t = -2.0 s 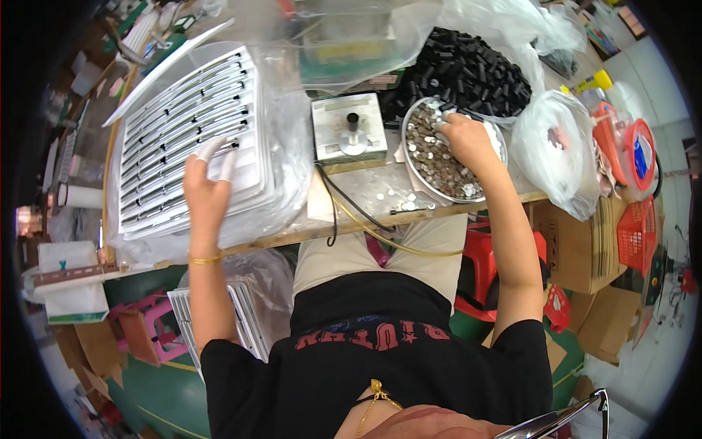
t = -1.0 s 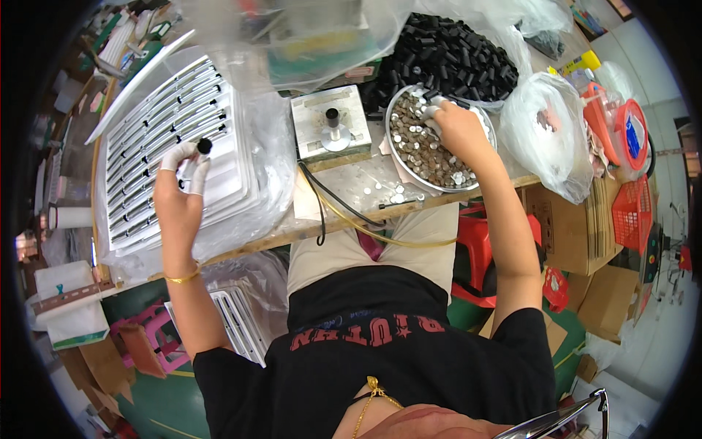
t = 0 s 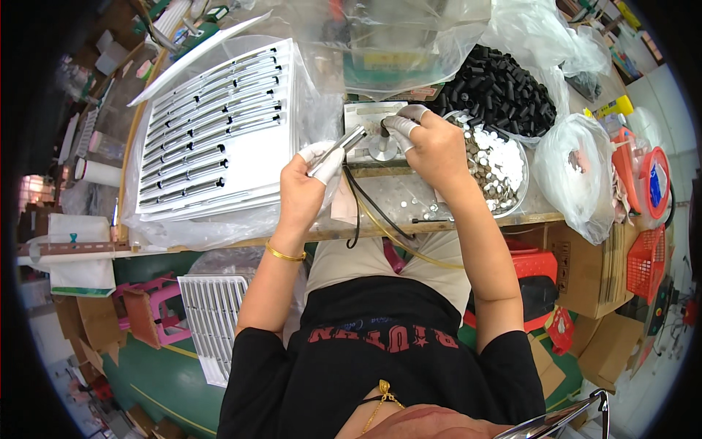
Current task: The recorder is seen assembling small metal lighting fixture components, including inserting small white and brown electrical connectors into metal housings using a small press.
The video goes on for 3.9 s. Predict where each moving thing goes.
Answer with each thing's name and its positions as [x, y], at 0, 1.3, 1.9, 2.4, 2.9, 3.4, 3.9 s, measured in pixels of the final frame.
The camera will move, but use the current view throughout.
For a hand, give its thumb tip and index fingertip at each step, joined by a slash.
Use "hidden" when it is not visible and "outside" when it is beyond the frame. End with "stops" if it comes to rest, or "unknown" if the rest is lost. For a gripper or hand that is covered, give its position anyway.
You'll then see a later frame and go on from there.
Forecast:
shiny metal tube: [338, 150] [431, 112] [386, 127] [384, 122] [380, 123] [380, 123] [375, 118]
left hand: [339, 156]/[332, 145] [390, 158]/[377, 135] [388, 162]/[379, 137] [381, 147]/[375, 122] [387, 135]/[368, 122] [386, 148]/[365, 130] [390, 123]/[378, 103]
right hand: [405, 135]/[389, 118] [426, 102]/[411, 94] [371, 137]/[376, 115] [367, 137]/[374, 117] [399, 125]/[413, 100] [495, 124]/[491, 116] [481, 123]/[473, 114]

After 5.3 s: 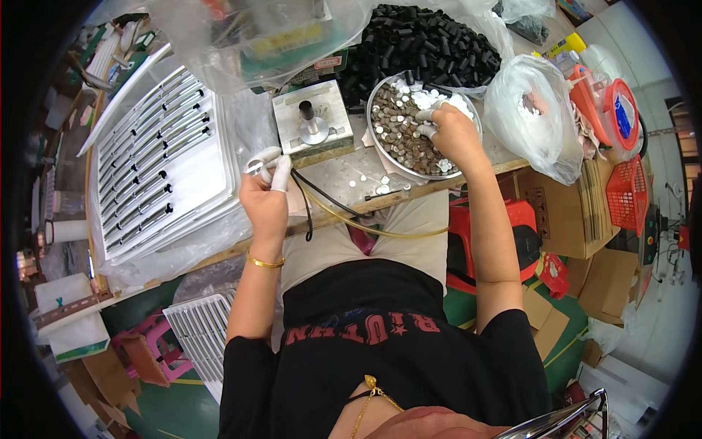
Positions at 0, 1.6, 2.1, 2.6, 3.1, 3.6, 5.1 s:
shiny metal tube: [259, 168] [229, 175] [280, 148] [315, 148] [324, 149] hidden [287, 138]
shiny metal tube: [189, 139] [273, 146] [347, 149] [365, 81] [349, 96] [327, 111] [307, 115]
left hand: [286, 163]/[275, 151] [262, 174]/[254, 163] [319, 162]/[300, 161] [332, 151]/[310, 145] [333, 152]/[314, 148] [329, 144]/[313, 140] [325, 113]/[309, 96]
right hand: [423, 128]/[420, 118] [325, 114]/[313, 105] [333, 131]/[333, 103] [348, 67]/[332, 70] [313, 90]/[306, 92] [302, 133]/[311, 101] [404, 88]/[407, 80]

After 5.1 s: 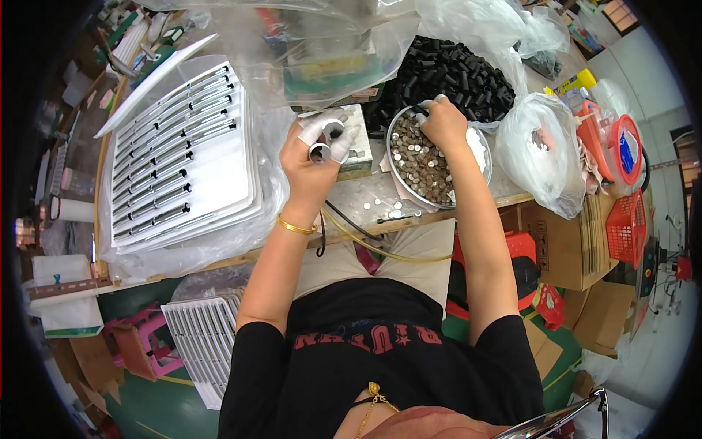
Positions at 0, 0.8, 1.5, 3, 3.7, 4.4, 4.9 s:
shiny metal tube: [318, 154] [270, 211] [290, 206] [333, 172] [321, 180] hidden hidden
shiny metal tube: [333, 133] [276, 198] [300, 197] hidden hidden hidden hidden
shiny metal tube: [212, 133] [212, 133] [212, 133] [212, 133] [212, 133] [222, 128] [368, 202]
black plastic sleeve: [421, 113] [392, 132] [335, 125] [331, 140] stops
left hand: [351, 133]/[339, 116] [295, 193]/[290, 187] [320, 195]/[314, 187] [322, 168]/[320, 163] [306, 179]/[303, 173] [223, 139]/[224, 122] [358, 186]/[344, 177]
right hand: [422, 116]/[426, 108] [391, 144]/[392, 122] [330, 138]/[334, 123] [421, 142]/[421, 136] [338, 127]/[337, 122] [360, 159]/[356, 136] [368, 175]/[358, 148]

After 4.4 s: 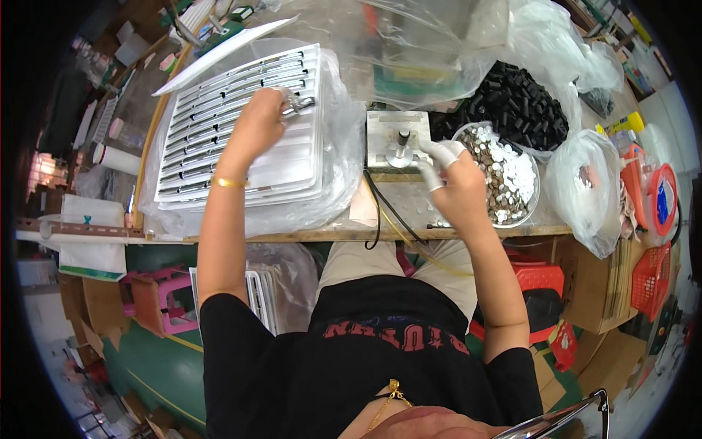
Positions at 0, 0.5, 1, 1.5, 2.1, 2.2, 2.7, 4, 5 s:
shiny metal tube: [294, 110] [424, 207] [444, 192] [449, 123] [440, 124] [444, 123] [481, 142] [412, 133] hidden
left hand: [292, 120]/[296, 104] [417, 190]/[404, 179] [406, 187]/[391, 171] [395, 167]/[387, 158] [401, 170]/[392, 160] [402, 170]/[393, 159] [400, 165]/[393, 151] [379, 150]/[371, 137] [408, 136]/[396, 121]
right hand: [425, 165]/[426, 142] [428, 181]/[423, 154] [430, 173]/[433, 142] [436, 111]/[415, 111] [419, 121]/[409, 116] [423, 121]/[412, 117] [449, 136]/[449, 118] [395, 143]/[403, 133] [412, 155]/[423, 131]

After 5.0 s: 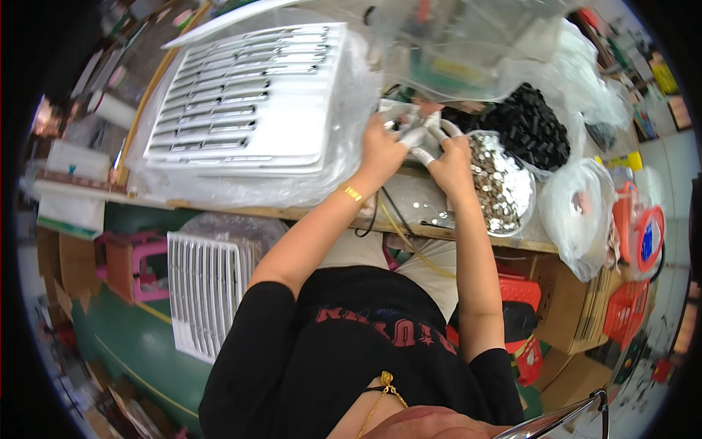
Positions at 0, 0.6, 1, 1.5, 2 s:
left hand: [422, 131]/[413, 114] [363, 231]/[355, 207] [192, 325]/[191, 324] [191, 329]/[185, 326] [174, 337]/[169, 339]
right hand: [420, 151]/[435, 130] [441, 146]/[450, 127] [473, 156]/[477, 142] [452, 166]/[455, 145] [433, 178]/[437, 155]

